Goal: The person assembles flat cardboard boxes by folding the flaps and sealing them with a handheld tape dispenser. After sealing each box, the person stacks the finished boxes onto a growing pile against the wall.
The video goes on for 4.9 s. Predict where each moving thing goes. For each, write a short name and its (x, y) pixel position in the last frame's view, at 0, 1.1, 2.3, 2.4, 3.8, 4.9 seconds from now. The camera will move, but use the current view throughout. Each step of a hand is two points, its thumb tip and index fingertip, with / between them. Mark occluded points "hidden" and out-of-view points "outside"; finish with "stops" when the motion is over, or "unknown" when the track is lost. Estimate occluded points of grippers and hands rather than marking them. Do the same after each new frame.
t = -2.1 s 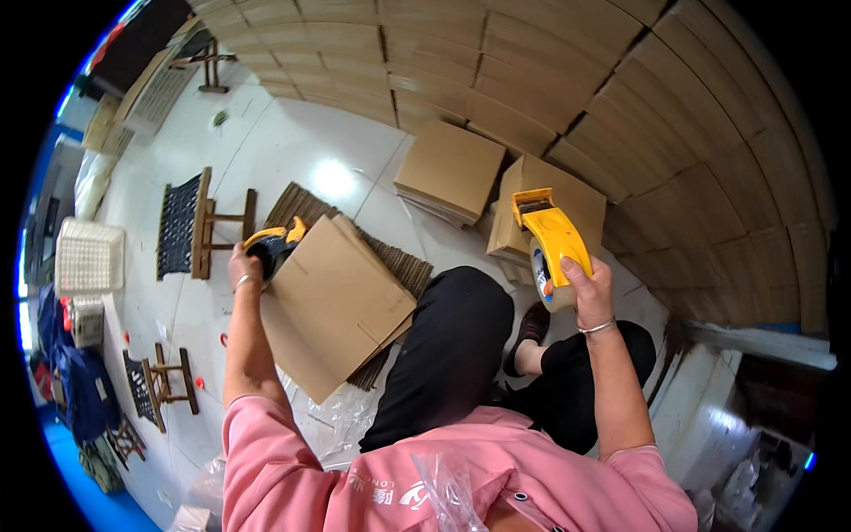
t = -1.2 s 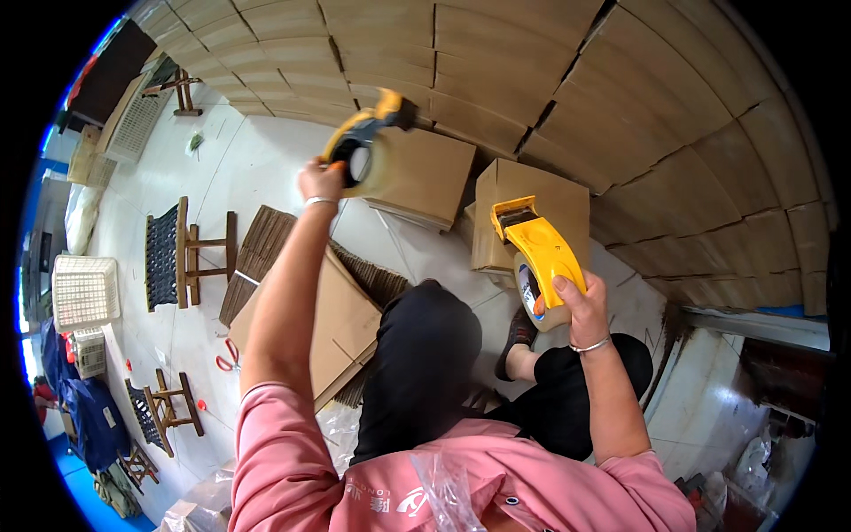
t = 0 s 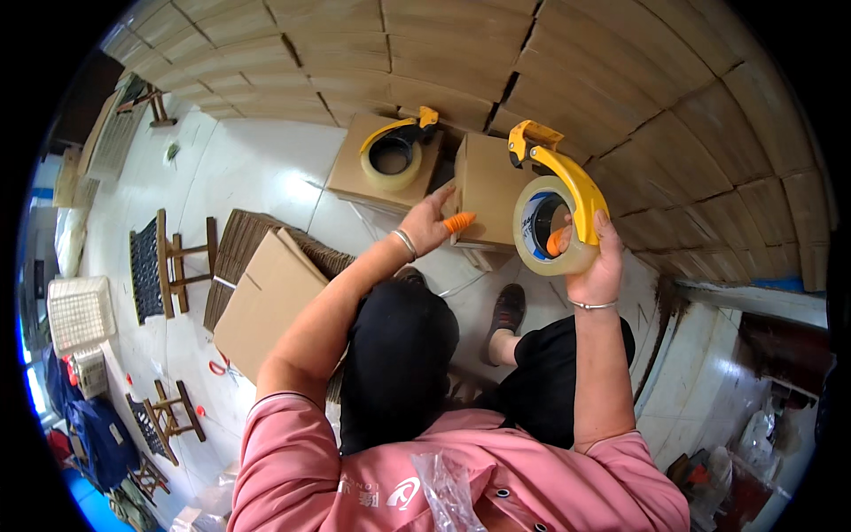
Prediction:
yellow tape dispenser: (558, 206) (474, 245) (207, 340) (224, 305) (236, 335) (194, 342)
brown cardboard box: (270, 301) (255, 355) (179, 357) (159, 371) (140, 456) (180, 450)
left hand: (469, 218)/(451, 189) (268, 351)/(252, 364) (225, 365)/(231, 347) (215, 368)/(221, 349) (184, 309)/(144, 282) (174, 382)/(170, 376)
right hand: (604, 212)/(575, 209) (505, 255)/(492, 248) (167, 355)/(219, 328) (186, 311)/(255, 284) (229, 372)/(256, 325) (203, 381)/(208, 354)

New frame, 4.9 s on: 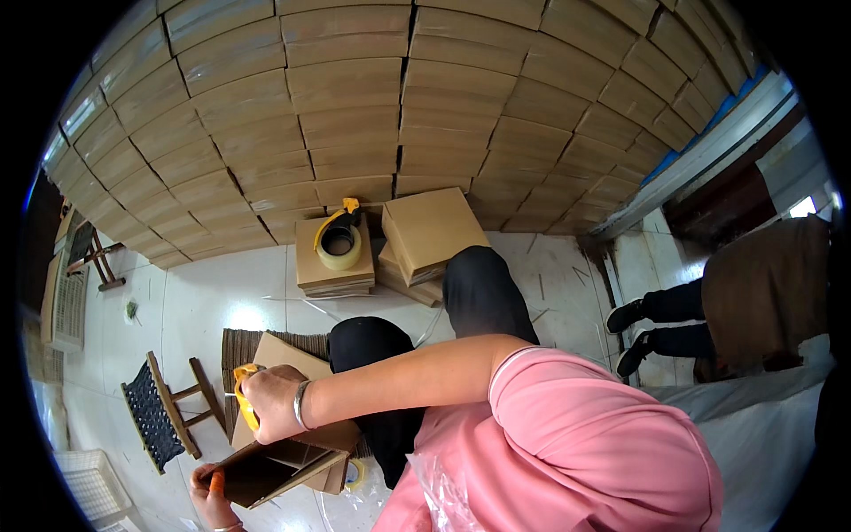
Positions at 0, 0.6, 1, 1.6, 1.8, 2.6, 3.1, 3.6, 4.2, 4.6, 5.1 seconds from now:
yellow tape dispenser: (247, 395) (265, 372) (278, 369) (300, 370) (288, 361) (287, 362) (259, 333) (264, 324) (241, 439) (259, 446) (257, 458)
brown cardboard box: (277, 465) (262, 443) (272, 457) (278, 457) (278, 454) (279, 447) (276, 439) (276, 431) (287, 449) (283, 472) (283, 472)
left hand: (216, 472)/(209, 468) (211, 464)/(196, 460) (255, 482)/(224, 476) (248, 476)/(234, 475) (267, 476)/(252, 468) (237, 459)/(221, 455) (243, 443)/(226, 438) (250, 439)/(238, 429) (262, 432)/(249, 428) (213, 466)/(229, 447) (229, 467)/(236, 456)
right hand: (264, 429)/(263, 404) (272, 418)/(285, 373) (283, 410)/(296, 358) (308, 406)/(310, 362) (300, 400)/(303, 351) (295, 396)/(301, 352) (296, 307)/(269, 328) (275, 371)/(295, 339) (266, 438)/(251, 412) (284, 446)/(275, 427) (277, 457)/(271, 436)

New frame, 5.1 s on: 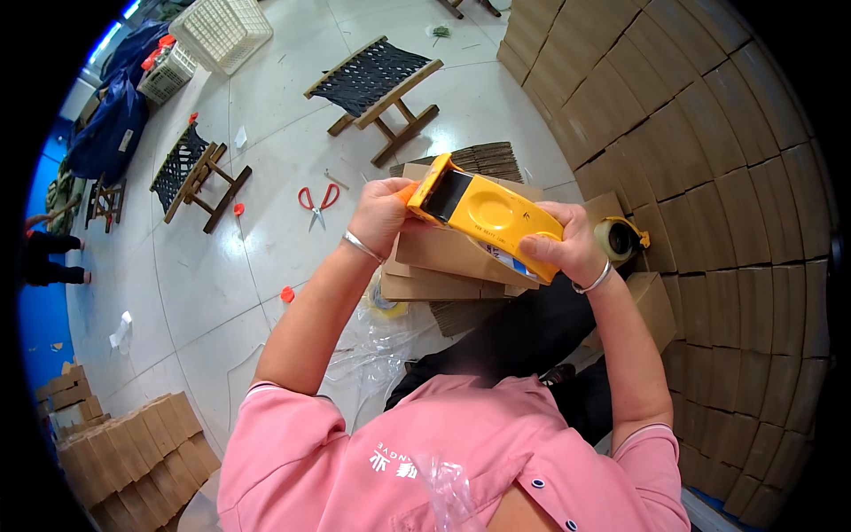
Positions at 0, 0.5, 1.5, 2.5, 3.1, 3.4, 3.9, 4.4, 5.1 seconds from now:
yellow tape dispenser: (488, 219) (507, 229) (557, 227) (548, 211) (708, 310) (724, 390) (683, 373) (652, 298) (600, 236)
brown cardboard box: (445, 250) (445, 250) (478, 242) (486, 222) (644, 240) (674, 312) (671, 326) stops
brown cardboard box: (425, 283) (425, 283) (425, 283) (425, 283) (425, 283) (425, 283) (425, 283) (448, 225) (480, 185)
left hand: (420, 182)/(433, 188) (362, 209)/(369, 223) (438, 269)/(444, 186) (446, 265)/(472, 198) (604, 258)/(660, 230) (651, 320)/(688, 331) (591, 319)/(620, 302) (409, 226)/(377, 206) (449, 266)/(455, 236)
right hand: (521, 246)/(516, 231) (539, 249)/(537, 239) (580, 245)/(575, 234) (527, 226)/(530, 221) (701, 316)/(696, 330) (721, 390)/(713, 391) (690, 385)/(683, 380) (660, 316)/(653, 314) (601, 229)/(594, 241)

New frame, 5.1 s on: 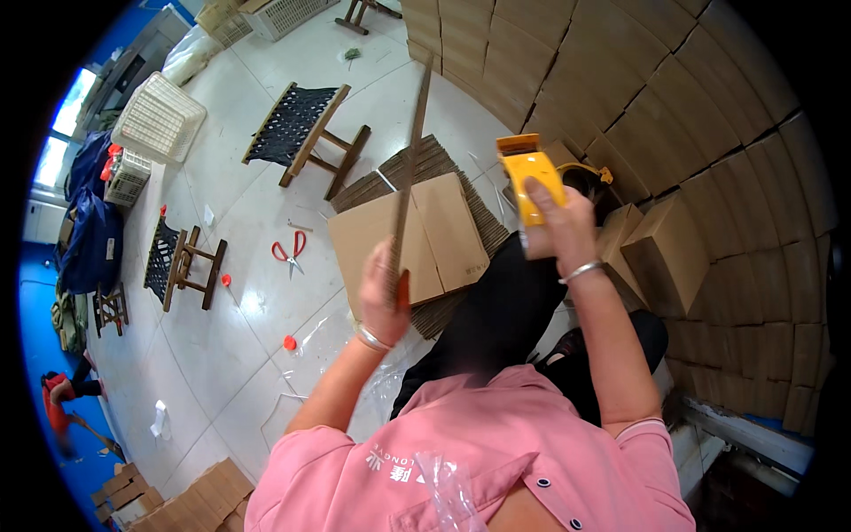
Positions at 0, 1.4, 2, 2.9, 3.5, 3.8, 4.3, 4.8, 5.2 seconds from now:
yellow tape dispenser: (535, 190) (439, 224) (464, 218) (507, 169) (522, 192) (525, 227) (506, 224) (510, 217) (503, 229)
brown cardboard box: (410, 186) (404, 228) (400, 236) (427, 206) (430, 222) (431, 226) (450, 233) (426, 228) (407, 229)
left hand: (400, 274)/(392, 244) (396, 156)/(378, 123) (370, 181)/(365, 139) (337, 188)/(324, 192) (344, 180)/(333, 183) (352, 183)/(344, 183) (395, 211)/(390, 206) (369, 220)/(364, 196) (400, 221)/(388, 218)
right hand: (525, 183)/(534, 197) (411, 261)/(463, 238) (451, 277)/(474, 249) (495, 185)/(509, 189) (501, 200)/(522, 206) (505, 214)/(519, 223) (482, 176)/(511, 190) (467, 186)/(503, 192) (437, 225)/(478, 208)

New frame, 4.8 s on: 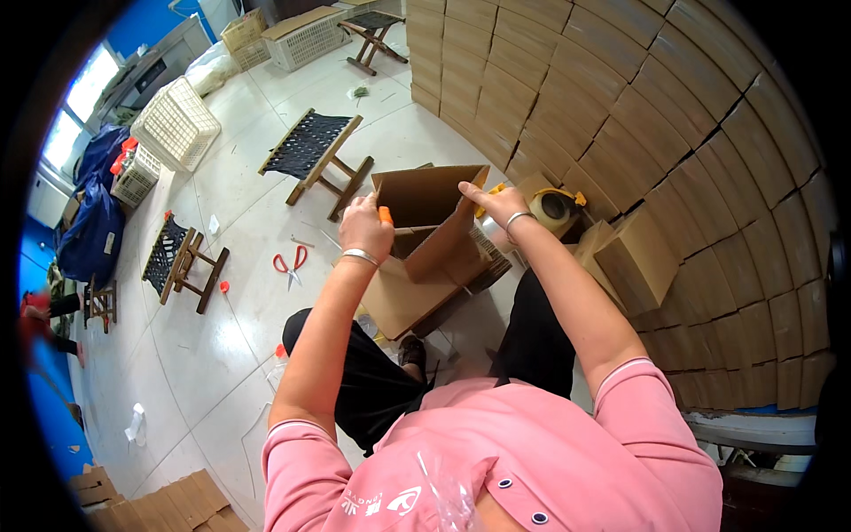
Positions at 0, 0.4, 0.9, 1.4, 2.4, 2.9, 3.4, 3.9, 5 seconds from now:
yellow tape dispenser: (495, 219) (489, 232) (482, 245) (516, 172) (426, 192) (425, 194) (433, 200) stops
brown cardboard box: (428, 215) (412, 218) (420, 222) (426, 224) (403, 238) stops
left hand: (379, 213)/(376, 196) (405, 216)/(394, 216) (370, 182)/(361, 168) (384, 193)/(375, 184) (361, 186)/(376, 186) (366, 191)/(372, 189) (339, 216)/(339, 224) (345, 225)/(361, 215) (399, 250)/(373, 186)
right hand: (461, 189)/(489, 202) (435, 222)/(468, 216) (460, 230)/(483, 235) (539, 160)/(530, 173) (453, 181)/(448, 190) stops

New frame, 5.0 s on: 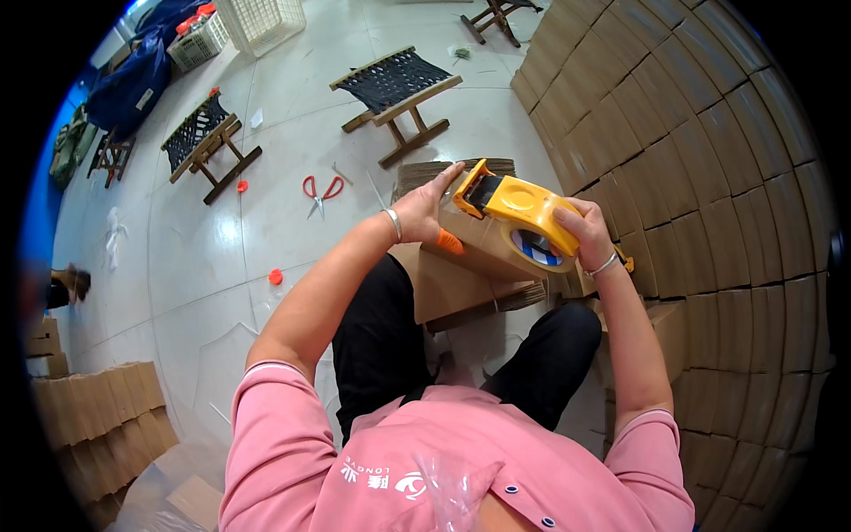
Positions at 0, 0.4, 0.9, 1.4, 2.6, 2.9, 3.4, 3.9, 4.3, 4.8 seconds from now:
yellow tape dispenser: (523, 214) (515, 190) (528, 188) (540, 215) (585, 263) (554, 260) (567, 270) (702, 390) (693, 402) (712, 404)
brown cardboard box: (481, 239) (490, 238) (498, 239) (495, 235) (532, 234) (530, 237) (562, 251) (674, 302) (690, 348) (687, 360)
left hand: (461, 244)/(464, 163) (463, 241)/(463, 193) (463, 241)/(462, 171) (455, 244)/(469, 163) (476, 253)/(501, 179) (502, 262)/(537, 203) (525, 229)/(556, 182) (634, 240)/(619, 232) (670, 315)/(645, 285) (634, 331)/(645, 285)
right hand: (555, 211)/(544, 217) (534, 163)/(532, 178) (542, 167)/(542, 180) (570, 212)/(557, 216) (589, 265)/(594, 269) (555, 268)/(560, 269) (545, 278)/(554, 282) (697, 410)/(688, 403) (691, 419)/(684, 417) (704, 416)/(702, 415)

